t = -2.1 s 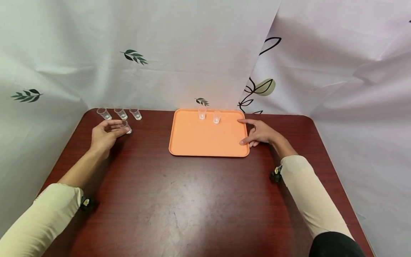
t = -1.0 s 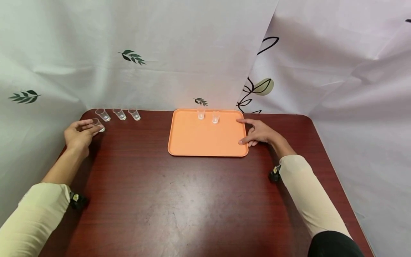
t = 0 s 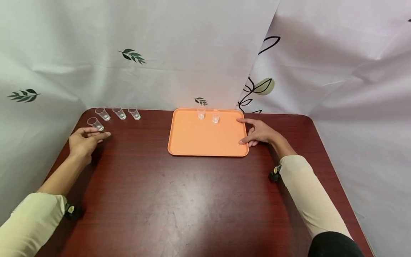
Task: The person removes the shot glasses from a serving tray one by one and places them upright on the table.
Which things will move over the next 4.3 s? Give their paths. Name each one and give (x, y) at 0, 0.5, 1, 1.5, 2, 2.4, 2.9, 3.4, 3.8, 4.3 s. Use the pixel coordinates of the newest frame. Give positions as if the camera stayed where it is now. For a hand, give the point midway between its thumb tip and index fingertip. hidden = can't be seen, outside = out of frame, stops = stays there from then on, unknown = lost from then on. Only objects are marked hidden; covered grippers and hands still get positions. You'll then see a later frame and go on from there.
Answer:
clear shot glass: (202, 113) (202, 113) (202, 113) (202, 113) (202, 113) (202, 113) (201, 114) (201, 114) (196, 114) (185, 113)
left hand: (98, 131) (114, 129) (131, 122) (153, 116) (173, 113) (191, 112) (199, 112) (198, 111) (193, 111) (183, 111)

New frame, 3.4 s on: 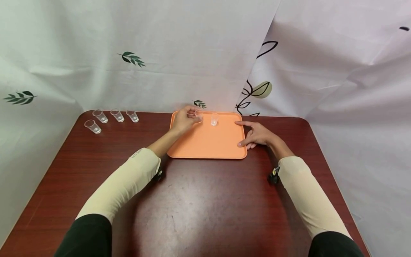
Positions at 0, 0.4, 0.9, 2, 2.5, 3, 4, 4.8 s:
clear shot glass: (199, 116) (194, 116) (184, 115) (150, 121) (134, 125) (120, 126) (113, 125) (112, 125)
left hand: (197, 114) (191, 113) (182, 113) (146, 118) (129, 122) (115, 123) (107, 125) (117, 132)

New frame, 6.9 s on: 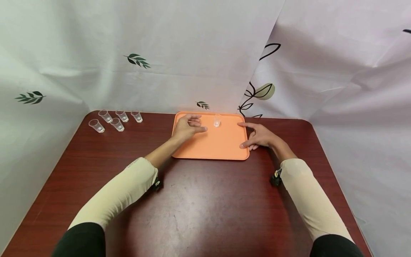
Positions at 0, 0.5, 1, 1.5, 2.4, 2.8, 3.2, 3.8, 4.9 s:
clear shot glass: (217, 121) (217, 121) (217, 121) (216, 121) (195, 122) (181, 121) (162, 120) (142, 122) (134, 124)
left hand: (200, 122) (212, 121) (215, 119) (214, 119) (193, 118) (178, 118) (159, 118) (137, 118) (127, 123)

